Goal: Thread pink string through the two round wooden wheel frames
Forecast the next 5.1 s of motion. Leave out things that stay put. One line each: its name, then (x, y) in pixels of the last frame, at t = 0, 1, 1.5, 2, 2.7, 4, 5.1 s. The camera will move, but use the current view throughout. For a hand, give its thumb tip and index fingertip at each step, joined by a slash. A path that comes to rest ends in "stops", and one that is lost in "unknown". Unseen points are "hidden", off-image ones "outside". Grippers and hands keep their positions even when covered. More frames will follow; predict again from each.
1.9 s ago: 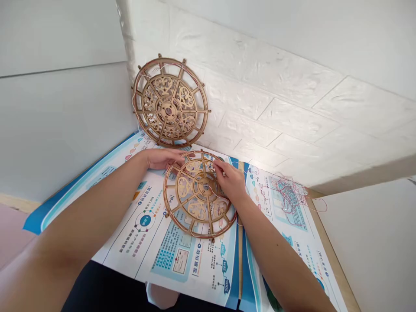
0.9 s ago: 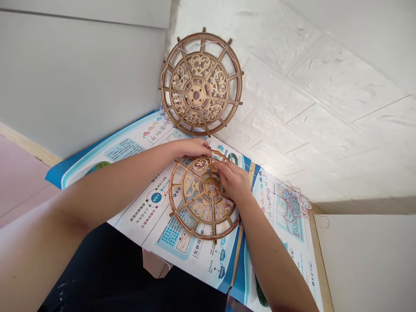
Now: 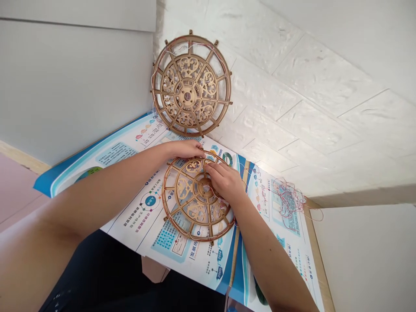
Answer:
thin pink string: (205, 163) (209, 169) (195, 168) (193, 167) (183, 168) (181, 170) (184, 166)
left hand: (207, 161)/(203, 157) (205, 160)/(202, 157) (202, 158)/(197, 156) (194, 158)/(196, 154) (200, 158)/(198, 154) (202, 157)/(199, 154) (205, 157)/(203, 154)
right hand: (211, 171)/(202, 168) (210, 170)/(210, 168) (198, 173)/(197, 169) (196, 169)/(193, 167) (181, 170)/(178, 171) (182, 169)/(181, 172) (187, 173)/(182, 169)

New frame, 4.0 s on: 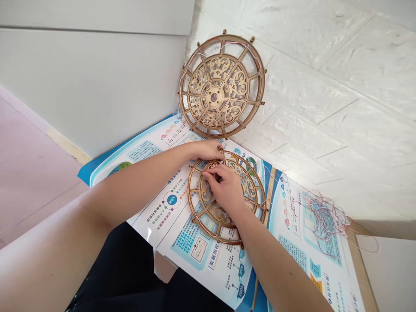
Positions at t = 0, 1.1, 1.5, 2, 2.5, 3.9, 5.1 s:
thin pink string: (203, 172) (207, 168) (207, 168) (209, 167) (209, 162) (210, 165) (289, 192)
left hand: (225, 161)/(222, 157) (229, 161)/(227, 157) (230, 162)/(227, 157) (231, 162)/(227, 159) (231, 163)/(226, 156) (209, 171)/(234, 153) (208, 165)/(233, 146)
right hand: (206, 172)/(203, 174) (210, 176)/(205, 171) (211, 175)/(205, 172) (212, 173)/(203, 171) (213, 172)/(206, 164) (209, 177)/(207, 172) (274, 188)/(272, 190)

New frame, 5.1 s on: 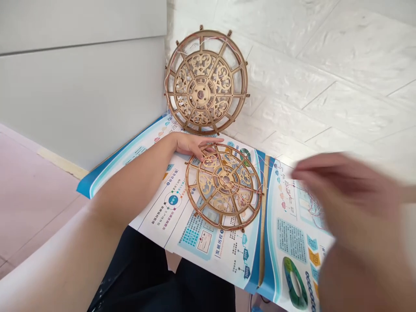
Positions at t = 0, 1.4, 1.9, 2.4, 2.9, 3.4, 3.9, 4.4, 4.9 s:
thin pink string: (276, 179) (209, 202) (207, 201) (207, 200) (205, 201) (207, 203) (211, 205) (212, 203) (220, 197)
left hand: (202, 163)/(225, 142) (207, 160)/(223, 153) (206, 160)/(222, 153) (205, 161)/(223, 154) (206, 162)/(225, 150) (208, 161)/(224, 149) (212, 159)/(224, 150) (222, 154)/(222, 153) (221, 155)/(222, 154)
right hand: (263, 178)/(262, 180) (216, 207)/(207, 206) (215, 207)/(205, 206) (215, 206)/(204, 207) (214, 206)/(203, 206) (210, 212)/(207, 206) (213, 213)/(210, 210) (214, 211)/(210, 209) (228, 202)/(221, 197)

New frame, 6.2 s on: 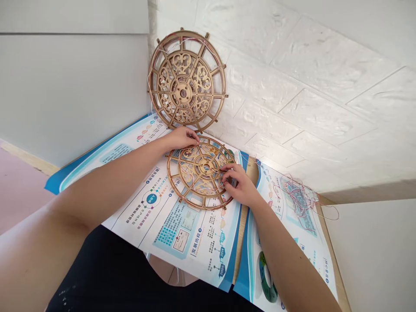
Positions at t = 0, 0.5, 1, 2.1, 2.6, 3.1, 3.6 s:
single-layer round wooden wheel frame: (202, 172) (202, 172) (201, 171) (207, 172) (211, 178) (213, 176) (214, 176)
left hand: (199, 144)/(199, 144) (199, 145)/(199, 144) (199, 144)/(199, 143) (205, 140)/(201, 141) (206, 141)/(196, 148) (201, 130)/(192, 143) (209, 142)/(192, 144)
right hand: (226, 184)/(222, 183) (224, 183)/(221, 183) (223, 173)/(223, 178) (226, 171)/(229, 187) (220, 174)/(226, 185) (223, 173)/(226, 185) (224, 174)/(226, 185)

